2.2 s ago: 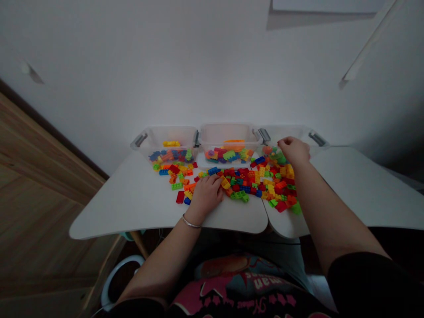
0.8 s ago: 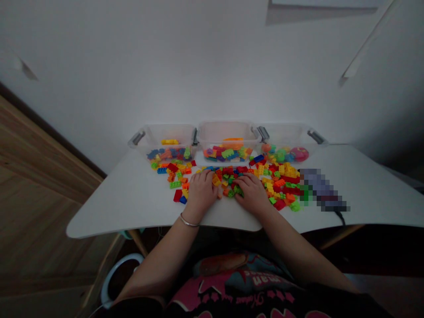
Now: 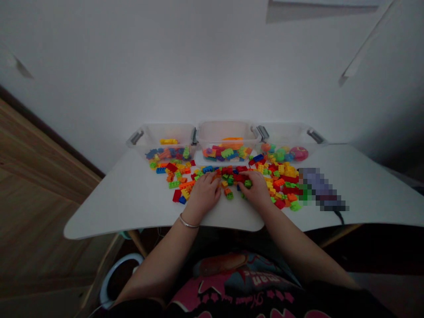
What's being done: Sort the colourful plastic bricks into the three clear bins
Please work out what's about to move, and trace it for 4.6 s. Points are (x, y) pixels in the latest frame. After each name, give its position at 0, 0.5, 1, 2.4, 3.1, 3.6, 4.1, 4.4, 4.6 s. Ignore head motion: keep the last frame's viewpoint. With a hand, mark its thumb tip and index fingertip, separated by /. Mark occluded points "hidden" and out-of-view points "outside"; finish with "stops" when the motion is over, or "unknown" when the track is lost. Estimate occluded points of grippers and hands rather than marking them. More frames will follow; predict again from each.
red brick: (244, 179) (254, 166) hidden hidden hidden hidden hidden hidden hidden
left hand: (219, 187)/(222, 179) (218, 187)/(221, 180) (219, 187)/(222, 180) (218, 185)/(222, 178) (199, 185)/(187, 176) (210, 185)/(202, 172) (187, 181)/(182, 180) (188, 182)/(188, 179) (186, 183)/(189, 178)
right hand: (240, 182)/(238, 175) (252, 170)/(255, 163) unknown

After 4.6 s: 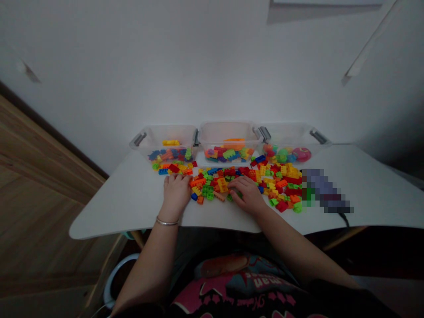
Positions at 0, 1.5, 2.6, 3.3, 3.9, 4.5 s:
left hand: (188, 184)/(191, 179) (177, 143)/(177, 142) (198, 177)/(191, 170) (193, 177)/(187, 174) (184, 176)/(182, 176) (186, 178)/(185, 177)

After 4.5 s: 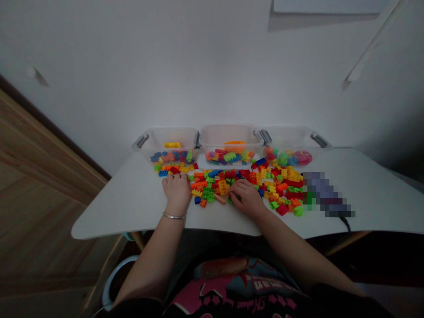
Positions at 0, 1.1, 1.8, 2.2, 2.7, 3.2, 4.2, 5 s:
left hand: (187, 180)/(186, 179) (176, 146)/(174, 139) (187, 149)/(182, 141) (222, 192)/(223, 178) (218, 193)/(218, 179) (232, 197)/(232, 181) (219, 183)/(219, 182) (217, 183)/(218, 179)
right hand: (231, 193)/(227, 195) (232, 192)/(228, 195) (231, 192)/(228, 194) (233, 190)/(230, 192) (237, 188)/(231, 189) (246, 185)/(238, 173) (240, 187)/(234, 180) (240, 187)/(234, 181)

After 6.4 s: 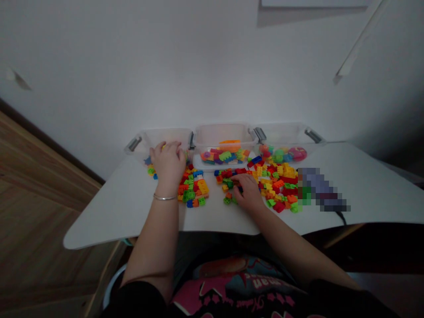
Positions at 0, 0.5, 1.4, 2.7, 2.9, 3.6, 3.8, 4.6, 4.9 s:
left hand: (183, 151)/(184, 144) (242, 196)/(241, 180) (245, 200)/(246, 184) (246, 203)/(248, 188) (244, 202)/(247, 189) (243, 201)/(245, 191) (243, 201)/(245, 191) (241, 200)/(244, 190) (237, 193)/(240, 185)
right hand: (236, 186)/(230, 179) (259, 180)/(251, 166) (279, 176)/(259, 162) (264, 186)/(261, 181) (265, 186)/(262, 181) (265, 184)/(264, 182) (262, 183)/(261, 181) (249, 185)/(247, 179) (245, 183)/(241, 179)

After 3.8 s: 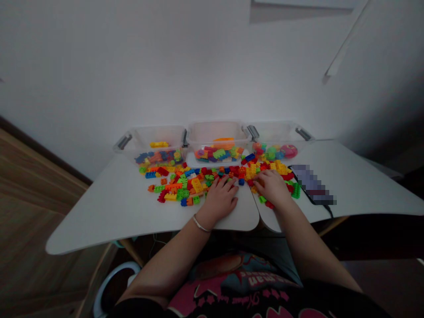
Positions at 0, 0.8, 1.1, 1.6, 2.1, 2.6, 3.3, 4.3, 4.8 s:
small yellow brick: hidden hidden hidden (242, 175) (256, 144) (239, 131) hidden hidden hidden
left hand: (237, 199)/(239, 189) (234, 197)/(238, 187) (231, 191)/(234, 183) (230, 191)/(232, 180) (229, 191)/(231, 178) (227, 191)/(228, 178) stops
right hand: (255, 181)/(254, 179) (243, 182)/(240, 177) (239, 181)/(235, 177) (241, 176)/(242, 168) (255, 146)/(256, 142) (240, 132)/(241, 129) (229, 142)/(231, 140) (236, 176)/(235, 170) (239, 171)/(239, 165)

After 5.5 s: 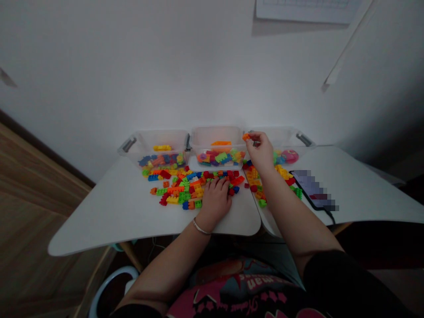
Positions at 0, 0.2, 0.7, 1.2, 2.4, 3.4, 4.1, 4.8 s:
small red brick: (246, 185) (246, 185) (246, 185) (246, 185) (249, 181) (234, 141) hidden hidden
right hand: (247, 138)/(248, 136) (244, 142)/(243, 140) (241, 147)/(239, 145) (254, 171)/(254, 161) (250, 182)/(244, 179) (234, 142)/(233, 140) (238, 146)/(236, 141) (243, 183)/(237, 177)

